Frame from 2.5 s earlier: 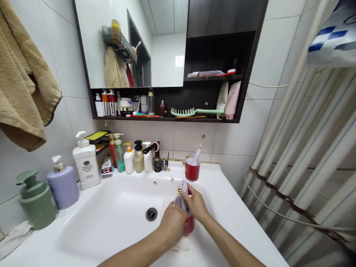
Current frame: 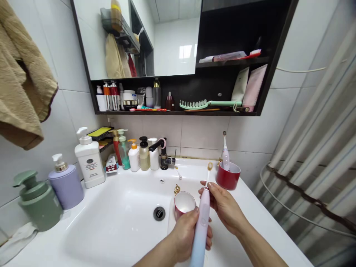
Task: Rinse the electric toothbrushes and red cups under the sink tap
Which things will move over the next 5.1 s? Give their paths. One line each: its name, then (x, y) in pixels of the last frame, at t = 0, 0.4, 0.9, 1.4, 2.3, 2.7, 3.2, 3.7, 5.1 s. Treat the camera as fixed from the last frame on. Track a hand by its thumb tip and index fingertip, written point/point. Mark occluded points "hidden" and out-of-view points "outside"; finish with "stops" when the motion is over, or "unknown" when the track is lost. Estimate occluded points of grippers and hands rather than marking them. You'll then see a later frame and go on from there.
pink and blue electric toothbrush: (201, 226) (211, 225) (210, 227) (189, 215) (180, 204) (206, 226) (209, 224) (209, 223) (203, 222)
toothbrush head with yellowish bristles: (209, 173) (216, 174) (217, 176) (194, 172) (184, 166) stops
toothbrush head with yellow bristles: (178, 171) (178, 171) (178, 171) (178, 171) (178, 171) (220, 179) (218, 178) (215, 175) (212, 175)
left hand: (193, 202)/(208, 218) (200, 206)/(212, 224) (200, 207)/(211, 225) (186, 197)/(196, 209) (179, 193)/(193, 205) (199, 208)/(213, 230) (197, 207)/(214, 230) (196, 208)/(213, 229) (197, 205)/(210, 222)
right hand: (208, 182)/(200, 182) (212, 182)/(209, 187) (213, 183)/(209, 186) (196, 175)/(195, 176) (182, 171)/(181, 173) (214, 179)/(213, 186) (213, 178)/(211, 186) (211, 180)/(213, 191) (209, 182)/(204, 194)

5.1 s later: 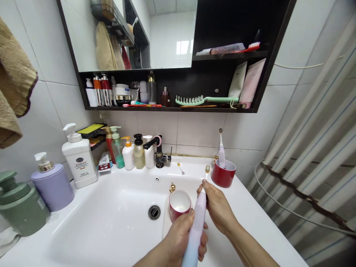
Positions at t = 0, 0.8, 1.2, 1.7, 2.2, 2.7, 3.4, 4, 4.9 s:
pink and blue electric toothbrush: (196, 228) (174, 219) (178, 222) (178, 224) (181, 182) (187, 185) (196, 149) stops
Hello Kitty electric toothbrush: (221, 155) (221, 155) (221, 155) (221, 155) (221, 155) (221, 155) (221, 155) (225, 157) (232, 161)
red cup with gold ornament: (180, 205) (180, 205) (180, 205) (180, 205) (181, 218) (189, 212) (202, 166) (199, 165) (199, 165)
toothbrush head with yellow bristles: (207, 174) (154, 168) (161, 169) (162, 168) (185, 150) (187, 157) (195, 131) stops
left hand: (191, 205)/(204, 223) (160, 177)/(161, 181) (165, 181)/(170, 180) (165, 181)/(169, 184) (177, 207)/(178, 200) (186, 209)/(192, 209) (202, 166)/(206, 166) (219, 167)/(193, 139) (218, 183)/(216, 191)
right hand: (204, 182)/(198, 193) (172, 220)/(166, 220) (176, 212)/(172, 228) (175, 216)/(173, 229) (179, 181)/(177, 180) (188, 184)/(185, 186) (208, 166)/(208, 160) (224, 165)/(234, 141) (236, 176)/(236, 174)

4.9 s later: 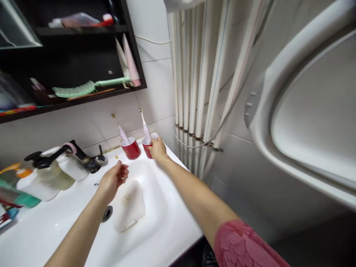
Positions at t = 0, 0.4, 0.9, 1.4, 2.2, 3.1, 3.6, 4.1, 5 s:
Hello Kitty electric toothbrush: (147, 135) (135, 155) (105, 171) (95, 216) (120, 208) (121, 212) (112, 212) (108, 203) (122, 205)
red cup with gold ornament: (149, 149) (129, 175) (117, 185) (116, 196) (108, 195) stops
toothbrush head with yellowish bristles: (117, 158) (117, 158) (117, 158) (117, 158) (117, 158) (117, 158) (117, 158) (117, 158) (134, 159)
toothbrush head with yellow bristles: (141, 114) (125, 133) (68, 143) (75, 167) (117, 158) (120, 160) (114, 159) (111, 161) (108, 165)
left hand: (122, 162)/(126, 168) (132, 154)/(125, 148) (105, 161)/(100, 158) (90, 186)/(91, 184) (117, 194)/(124, 196) (114, 193)/(127, 199) (101, 190)/(115, 193) (95, 191)/(108, 190) (107, 196)/(130, 199)
right hand: (149, 145)/(151, 143) (133, 180)/(135, 174) (117, 194)/(121, 187) (118, 196)/(114, 193) (115, 169)/(112, 173) (119, 169)/(117, 173) (114, 165)/(116, 165) unknown

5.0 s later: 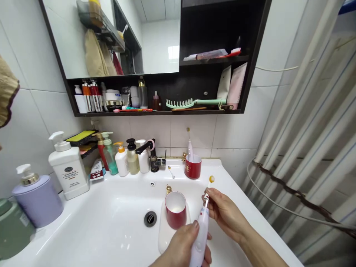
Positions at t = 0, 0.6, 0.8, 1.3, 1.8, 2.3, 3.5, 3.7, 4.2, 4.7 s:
Hello Kitty electric toothbrush: (200, 237) (197, 238) (196, 238) (170, 220) (171, 229) (172, 231) (175, 235) stops
toothbrush head with yellowish bristles: (210, 185) (204, 182) (204, 181) (151, 173) (154, 173) (154, 173) (161, 174) (161, 174) (160, 174) (163, 173)
left hand: (192, 217)/(208, 236) (191, 214)/(204, 230) (193, 216)/(202, 230) (155, 183)/(160, 185) (159, 184)/(162, 189) (160, 184)/(162, 189) (162, 187)/(165, 191) (162, 187)/(165, 191) (161, 186)/(166, 188) (164, 187)/(169, 187)
right hand: (205, 188)/(208, 197) (201, 192)/(199, 205) (199, 193)/(198, 206) (170, 228)/(169, 212) (170, 228)/(165, 215) (170, 227)/(165, 218) (173, 223)/(173, 241) (172, 224)/(172, 243) (172, 224)/(171, 241) (174, 223)/(172, 239)

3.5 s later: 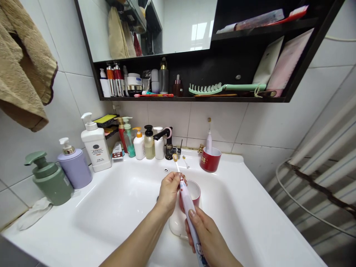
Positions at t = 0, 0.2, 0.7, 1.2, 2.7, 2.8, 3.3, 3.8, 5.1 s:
Hello Kitty electric toothbrush: (191, 220) (191, 218) (191, 219) (193, 220) (193, 219) (192, 219) (192, 220) (203, 208) (251, 152)
red cup with gold ornament: (192, 196) (192, 196) (192, 196) (192, 196) (192, 196) (192, 196) (192, 196) (192, 196) (247, 175)
toothbrush head with yellowish bristles: (177, 162) (177, 162) (176, 161) (180, 162) (179, 161) (179, 161) (180, 162) (203, 148) (256, 127)
left hand: (180, 173)/(183, 178) (180, 173)/(183, 178) (180, 172)/(184, 175) (183, 174)/(187, 174) (183, 174)/(187, 174) (183, 174)/(187, 174) (183, 175)/(188, 174) (181, 177)/(184, 176) (247, 174)/(249, 172)
right hand: (190, 208)/(188, 224) (189, 209)/(188, 226) (189, 209)/(187, 224) (191, 208)/(188, 222) (191, 207)/(188, 219) (191, 208)/(187, 219) (191, 208)/(187, 220) (200, 192)/(194, 195) (245, 154)/(243, 153)

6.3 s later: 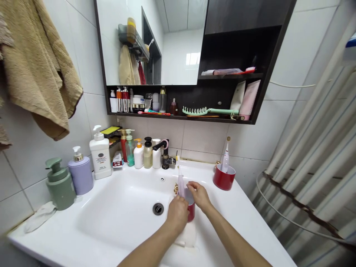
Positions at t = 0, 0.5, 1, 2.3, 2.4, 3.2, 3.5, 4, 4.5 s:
pink and blue electric toothbrush: (181, 187) (186, 180) (191, 221) (187, 219) (186, 223) (195, 209) (194, 209) (194, 209) (189, 218)
red cup with gold ornament: (189, 208) (189, 207) (188, 198) stops
toothbrush head with yellow bristles: (179, 168) (193, 151) (178, 173) (172, 173) (172, 174) (188, 163) (187, 169) stops
left hand: (186, 210)/(189, 209) (187, 204)/(190, 201) (183, 182)/(184, 185) (177, 182)/(177, 184) (177, 182)/(177, 184) (190, 171)/(188, 171) (190, 170)/(187, 168) (183, 170)/(183, 172) (179, 176)/(179, 180)
right hand: (187, 185)/(184, 185) (187, 175)/(185, 175) (190, 203)/(184, 209) (182, 205)/(179, 211) (182, 205)/(179, 213) (194, 199)/(189, 206) unknown

